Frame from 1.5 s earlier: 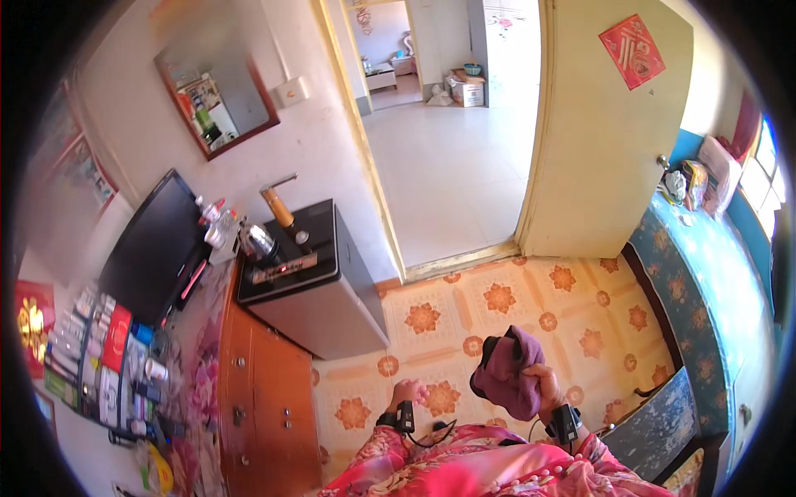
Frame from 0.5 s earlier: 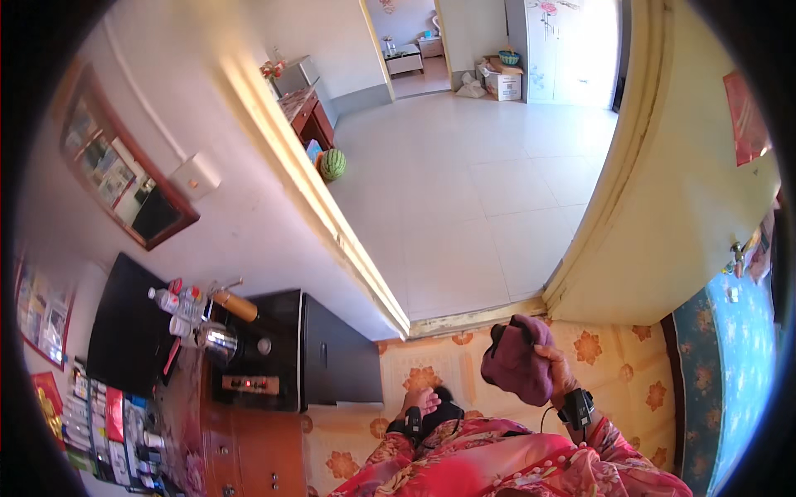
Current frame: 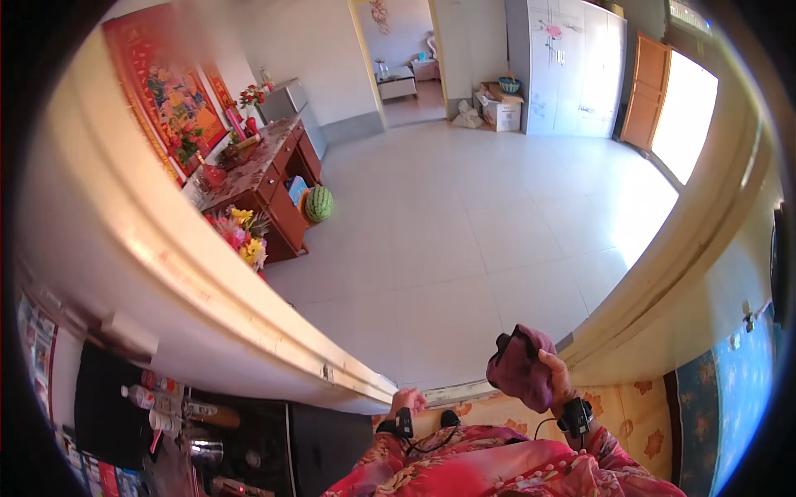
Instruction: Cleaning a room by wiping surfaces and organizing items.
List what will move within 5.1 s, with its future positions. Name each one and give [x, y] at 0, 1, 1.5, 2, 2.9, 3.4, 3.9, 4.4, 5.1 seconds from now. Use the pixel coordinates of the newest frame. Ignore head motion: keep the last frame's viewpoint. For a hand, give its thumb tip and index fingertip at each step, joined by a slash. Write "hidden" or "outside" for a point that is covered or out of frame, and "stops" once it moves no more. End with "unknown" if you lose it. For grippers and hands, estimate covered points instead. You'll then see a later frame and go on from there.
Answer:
purple cleaning cloth: [521, 367] [496, 161] [439, 131] [417, 124] [334, 129] [281, 126] [255, 163] [242, 175] [228, 184]
left hand: [416, 387]/[421, 393] [431, 267]/[433, 273] [398, 218]/[401, 221] [377, 188]/[379, 191] [327, 193]/[330, 196] [256, 182]/[256, 182] [235, 194]/[231, 199] [234, 197]/[224, 200] [235, 192]/[223, 197]
right hand: [542, 349]/[522, 343] [506, 142]/[490, 152] [447, 116]/[435, 126] [421, 113]/[415, 118] [333, 125]/[328, 130] [281, 122]/[275, 124] [252, 167]/[248, 164] [234, 182]/[232, 178] [223, 192]/[217, 191]

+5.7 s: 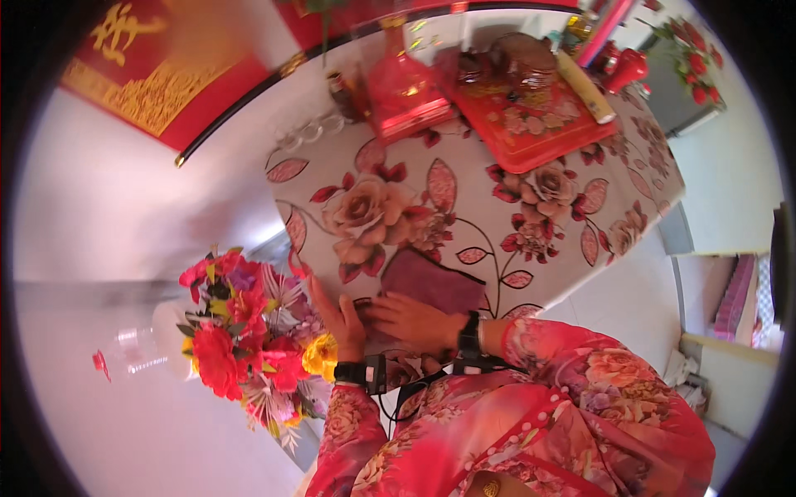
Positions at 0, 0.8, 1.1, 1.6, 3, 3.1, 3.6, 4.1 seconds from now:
purple cleaning cloth: [420, 293] [475, 169] [435, 214] [387, 165] [382, 272] [392, 307] [575, 250] [545, 177]
left hand: [344, 295]/[315, 278] [362, 291]/[337, 275] unknown
right hand: [395, 333]/[377, 316] [442, 160]/[459, 136] [400, 220]/[397, 189] [352, 165]/[356, 141] [351, 312]/[330, 298] [368, 354]/[347, 347] [568, 266]/[565, 245] [517, 169]/[511, 150]

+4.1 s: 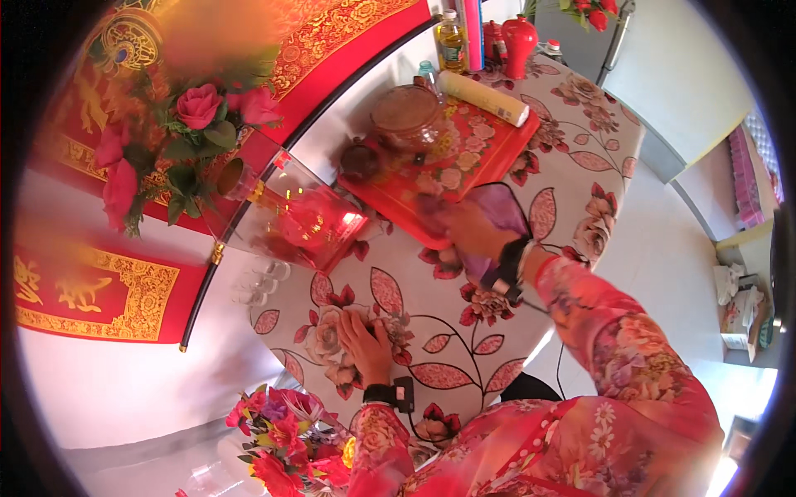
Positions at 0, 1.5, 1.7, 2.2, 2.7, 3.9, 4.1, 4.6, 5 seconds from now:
purple cleaning cloth: [483, 224] [460, 169] [444, 213] [464, 297] [563, 226] [548, 246] [511, 283] [487, 317] [486, 319]
left hand: [378, 324]/[353, 313] [376, 329]/[351, 318] [376, 324]/[353, 313] [374, 322]/[349, 313] [376, 320]/[351, 311] [379, 315]/[352, 304] [378, 317]/[356, 306] [285, 306]/[285, 305] [190, 339]/[193, 339]
right hand: [451, 232]/[438, 216] [447, 182]/[450, 177] [425, 223]/[415, 217] [452, 329]/[433, 318] [562, 244]/[557, 219] [534, 269]/[529, 240] [497, 312]/[485, 285] [479, 350]/[459, 330] [479, 351]/[461, 333]

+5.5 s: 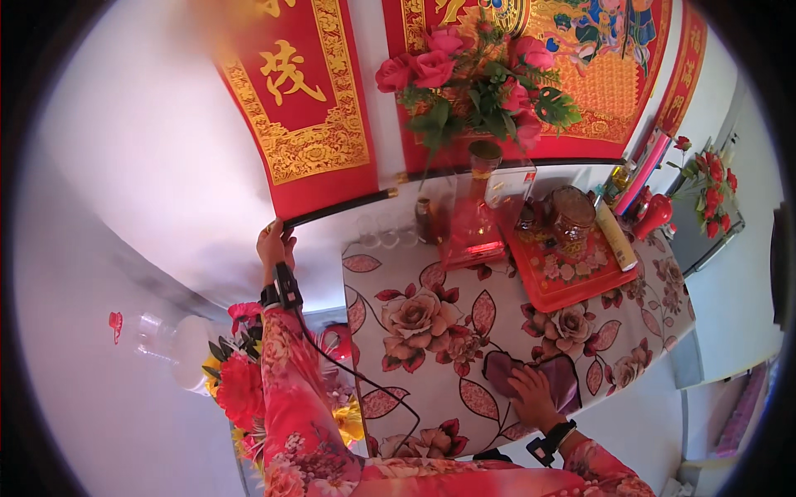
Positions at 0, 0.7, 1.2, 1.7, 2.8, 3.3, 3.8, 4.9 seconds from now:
purple cleaning cloth: [535, 381] [542, 358] [435, 424] [582, 344] [627, 293] [630, 353] [531, 379] [534, 384]
red couplet scroll with gold characters ending in 財源茂: [291, 77] [322, 74] [333, 108] [434, 152] [597, 117] [602, 103] [469, 87] [365, 80]
left hand: [278, 219]/[280, 221] [313, 340]/[306, 335] [405, 382]/[383, 372] [411, 399]/[389, 395] [426, 381]/[416, 376] [459, 387]/[455, 367] [474, 371]/[468, 344] [319, 303]/[325, 289]
right hand: [514, 401]/[511, 381] [570, 331]/[554, 297] [423, 385]/[430, 324] [625, 275]/[616, 241] [662, 221]/[662, 189] [687, 290]/[665, 231] [547, 313]/[542, 271] [529, 369]/[540, 335]

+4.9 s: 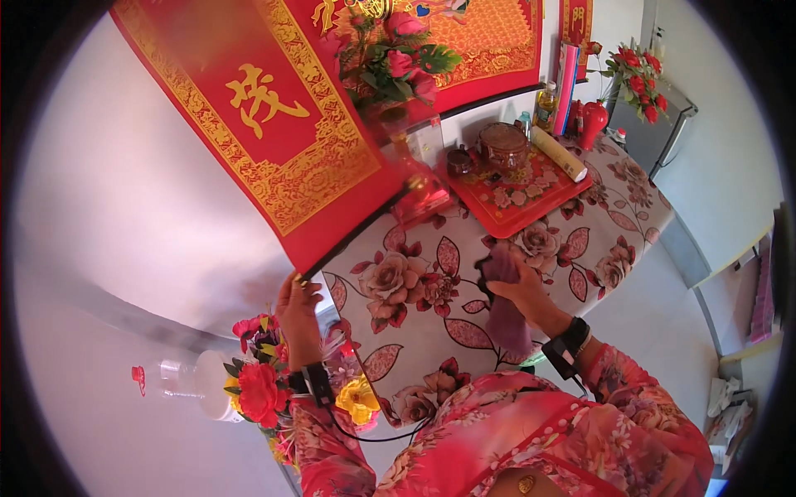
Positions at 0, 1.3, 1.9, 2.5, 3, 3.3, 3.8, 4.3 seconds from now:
purple cleaning cloth: [505, 298] [516, 318] [515, 322] [510, 322] [572, 291] [612, 233] [596, 259] [591, 254]
red couplet scroll with gold characters ending in 財源茂: [261, 102] [228, 112] [235, 101] stops
left hand: [295, 283]/[298, 271] [254, 226]/[253, 222] [279, 239]/[260, 240] [331, 307]/[328, 302] [492, 339]/[493, 333] [534, 336]/[535, 330] [536, 308]/[537, 309] [471, 281]/[478, 280]
right hand: [492, 284]/[495, 253] [507, 305]/[513, 288] [505, 313]/[518, 297] [501, 311]/[507, 289] [575, 267]/[571, 252] [613, 230]/[613, 214] [584, 268]/[588, 248] [584, 265]/[589, 243]

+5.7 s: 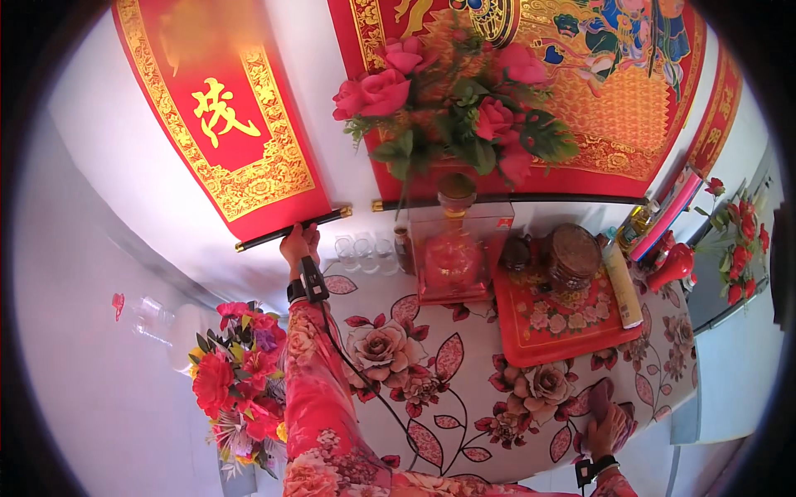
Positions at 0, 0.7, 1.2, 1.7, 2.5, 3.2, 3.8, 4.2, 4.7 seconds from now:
left hand: [296, 223]/[298, 222] [326, 211]/[338, 219] [366, 252]/[373, 257] [396, 291]/[402, 287] [477, 336]/[483, 337] [503, 341]/[504, 339] [499, 344]/[501, 343] [481, 357]/[484, 357] [524, 394]/[523, 385]
right hand: [594, 423]/[611, 405] [594, 423]/[612, 404] [590, 422]/[608, 407] [591, 421]/[606, 407] [584, 419]/[600, 404] [587, 422]/[600, 405] [587, 422]/[599, 403] [589, 422]/[600, 404] [587, 427]/[595, 408]

